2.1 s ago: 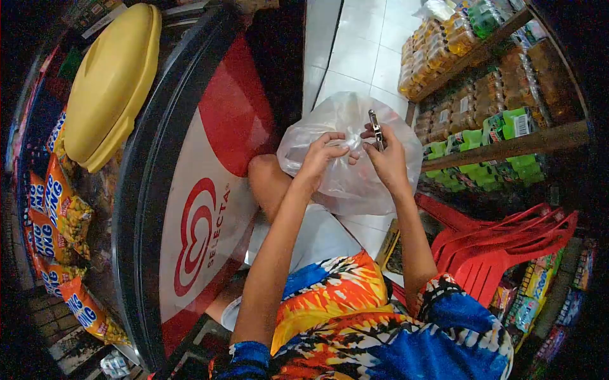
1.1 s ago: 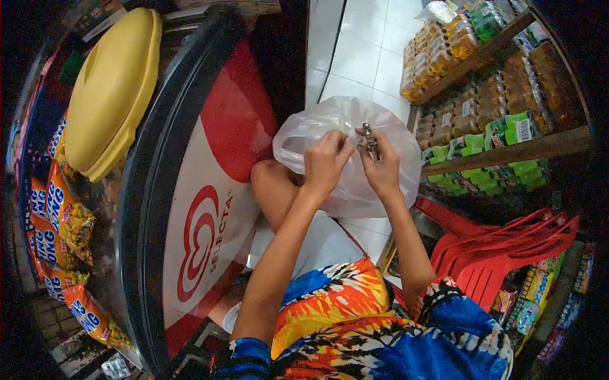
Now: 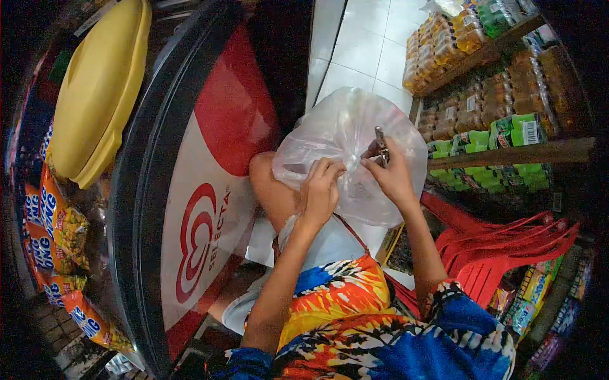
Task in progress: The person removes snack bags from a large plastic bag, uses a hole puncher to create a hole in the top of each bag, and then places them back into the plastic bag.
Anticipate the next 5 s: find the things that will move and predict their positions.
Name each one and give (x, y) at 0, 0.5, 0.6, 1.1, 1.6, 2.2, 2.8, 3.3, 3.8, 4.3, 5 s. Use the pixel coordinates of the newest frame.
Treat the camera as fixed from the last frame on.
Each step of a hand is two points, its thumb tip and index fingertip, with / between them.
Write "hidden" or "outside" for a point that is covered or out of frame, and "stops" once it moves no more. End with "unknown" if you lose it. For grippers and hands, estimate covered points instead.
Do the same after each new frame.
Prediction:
large translucent plastic bag: (352, 154) (352, 154) (352, 153) (353, 155) (359, 153) (363, 150) (362, 151) (362, 152) (364, 145) (364, 144) (357, 149)
metal hole puncher: (382, 146) (371, 145) (367, 146) (360, 157) (387, 158) (406, 161) (402, 153) (397, 153) (410, 148) (407, 146) (388, 167)
left hand: (334, 177)/(342, 168) (335, 174)/(338, 168) (336, 174)/(338, 169) (341, 164)/(341, 165) (359, 177)/(363, 168) (363, 189)/(363, 179) (367, 178)/(356, 171) (355, 172)/(357, 164) (357, 158)/(358, 149) (358, 157)/(357, 154) (354, 177)/(346, 175)
right hand: (365, 161)/(373, 151) (356, 162)/(363, 154) (353, 163)/(363, 154) (353, 176)/(362, 165) (369, 175)/(377, 166) (401, 151)/(394, 152) (409, 144)/(403, 147) (400, 148)/(399, 147) (410, 138)/(411, 135) (403, 136)/(410, 134) (380, 160)/(384, 160)

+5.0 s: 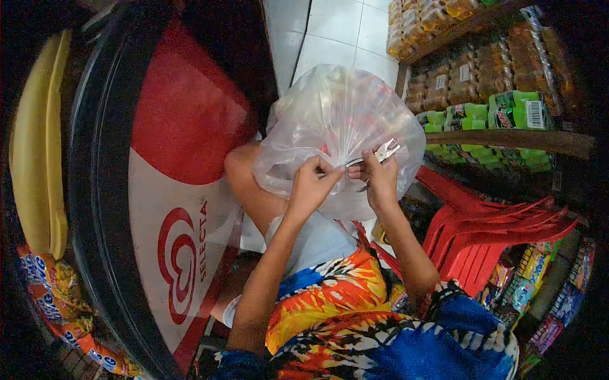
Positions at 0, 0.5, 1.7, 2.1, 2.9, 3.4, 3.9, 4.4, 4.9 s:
metal hole puncher: (377, 157) (379, 164) (366, 149) (368, 150) (366, 152) (368, 151) (367, 149) (367, 147) (378, 154)
left hand: (338, 172)/(330, 169) (339, 186)/(337, 178) (331, 165)/(335, 170) (330, 164)/(333, 172) (339, 183)/(330, 178) (338, 191)/(335, 185) (339, 185)/(330, 177) (339, 180)/(334, 176) (339, 180)/(334, 178)
right hand: (368, 150)/(372, 149) (366, 160)/(372, 158) (357, 153)/(361, 151) (357, 156)/(360, 152) (356, 150)/(360, 152) (358, 148)/(361, 149) (356, 147)/(362, 146) (356, 148)/(360, 149) (368, 148)/(371, 150)

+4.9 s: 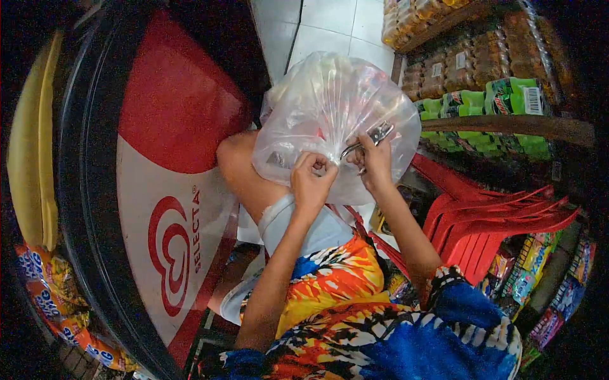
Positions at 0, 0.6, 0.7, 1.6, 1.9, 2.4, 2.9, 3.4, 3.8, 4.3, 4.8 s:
metal hole puncher: (371, 139) (363, 142) (364, 142) (366, 145) (363, 148) (370, 163) (371, 146) (370, 145) (370, 159) (365, 165) (364, 161)
left hand: (331, 166)/(326, 164) (329, 167)/(326, 163) (334, 171)/(328, 165) (337, 169)/(331, 165) (337, 176)/(326, 170) (329, 169)/(325, 170) (335, 168)/(331, 163) (342, 175)/(342, 161) (341, 179)/(340, 167) (333, 173)/(327, 166) (340, 178)/(324, 178)
right hand: (360, 133)/(363, 135) (353, 140)/(353, 143) (354, 145)/(355, 144) (355, 145)/(357, 146) (353, 147)/(355, 150) (361, 156)/(363, 158) (360, 145)/(366, 143) (361, 146)/(357, 157) (362, 156)/(357, 166) (358, 157)/(359, 164) (352, 157)/(353, 164)

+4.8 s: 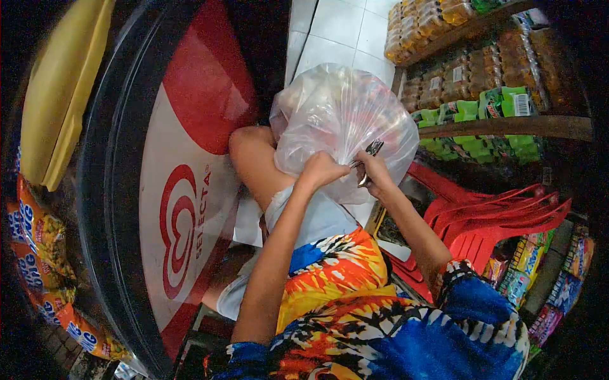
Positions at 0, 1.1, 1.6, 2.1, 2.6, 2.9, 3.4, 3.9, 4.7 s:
large translucent plastic bag: (344, 131) (346, 128) (345, 126) (347, 126) (347, 121) (347, 121) (348, 118) (353, 111) (343, 129)
metal hole puncher: (369, 156) (373, 164) (372, 157) (372, 158) (367, 160) (356, 160) (378, 147) (423, 144) (410, 98)
left hand: (347, 170)/(331, 171) (340, 159)/(342, 155) (346, 160)/(358, 152) (348, 171)/(360, 157) (348, 167)/(347, 152) (347, 174)/(348, 160) (360, 169)/(359, 153) (326, 158)/(312, 153) (323, 190)/(297, 179)
right hand: (359, 152)/(359, 158) (357, 171)/(363, 162) (360, 166)/(364, 161) (359, 170)/(359, 168) (352, 169)/(357, 159) (349, 173)/(349, 162) (365, 166)/(368, 162) (406, 130)/(410, 131) (401, 105)/(402, 89)

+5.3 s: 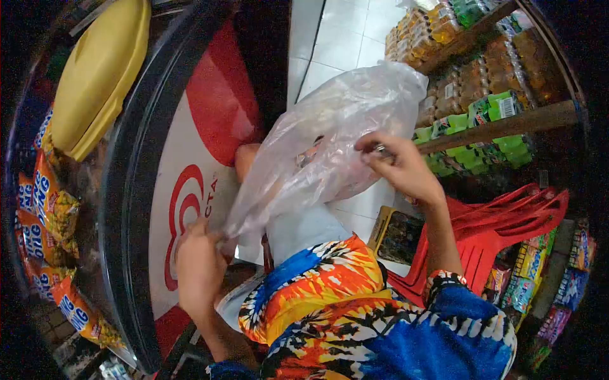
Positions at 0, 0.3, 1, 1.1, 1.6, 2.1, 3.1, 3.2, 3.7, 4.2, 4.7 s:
large translucent plastic bag: (328, 142) (335, 132) (344, 147) (347, 149) (338, 163) (305, 159) (323, 158) (325, 152) (322, 151) (321, 132) (328, 172)
metal hole puncher: (381, 152) (336, 140) (405, 184) (413, 198) (344, 169) (308, 170) (362, 101) (370, 93) (390, 60) (396, 61) (563, 80)
clear bag of red snack packets: (338, 160) (338, 160) (338, 160) (338, 160) (338, 160) (308, 154) (352, 131) (357, 128) (369, 109) (373, 105) (383, 69)
left hand: (216, 251)/(221, 235) (285, 171)/(300, 149) (320, 166)/(331, 103) (309, 174)/(311, 108) (326, 226)/(338, 196) (280, 247)/(279, 248) (285, 250)/(283, 250) (289, 249)/(286, 248) (290, 249)/(288, 245) (276, 224)/(282, 216) (283, 226)/(289, 219)
right hand: (371, 154)/(366, 143) (345, 142)/(325, 121) (409, 192)/(409, 183) (415, 205)/(421, 197) (356, 173)/(339, 162) (318, 171)/(315, 164) (362, 108)/(365, 102) (367, 102)/(372, 92) (387, 66)/(388, 59) (393, 66)/(395, 59) (544, 63)/(543, 50)

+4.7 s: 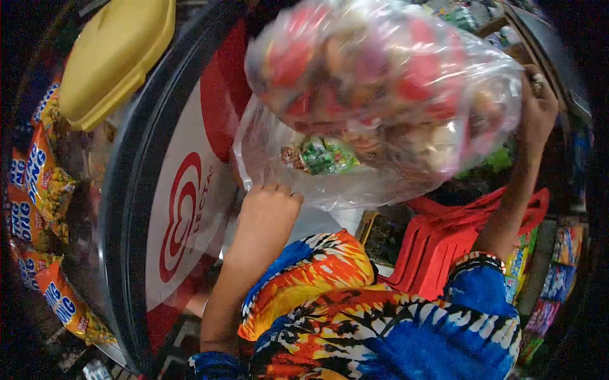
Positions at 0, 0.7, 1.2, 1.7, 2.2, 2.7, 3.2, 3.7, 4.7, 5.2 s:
large translucent plastic bag: (328, 161) (340, 164) (340, 166) (311, 154) (287, 134) (294, 123) (294, 128) (324, 156) (355, 176) (308, 157)
metal hole puncher: (538, 85) hidden hidden hidden hidden hidden hidden (361, 109) (428, 191) hidden
clear bag of red snack packets: (376, 76) (550, 277) (465, 279) hidden hidden hidden hidden hidden (494, 263) (494, 263)
small clear bag of pale snacks: (307, 126) (307, 126) (307, 126) (307, 126) (297, 122) (290, 119) (303, 119) (324, 120) (491, 202) (491, 202)
left hand: (285, 210)/(290, 204) (283, 222)/(284, 220) (278, 232)/(278, 227) (282, 223)/(287, 216) (280, 207)/(290, 185) (279, 192)/(291, 171) (284, 194)/(294, 172) (286, 210)/(297, 196) (299, 236)/(303, 230) (276, 231)/(284, 218)

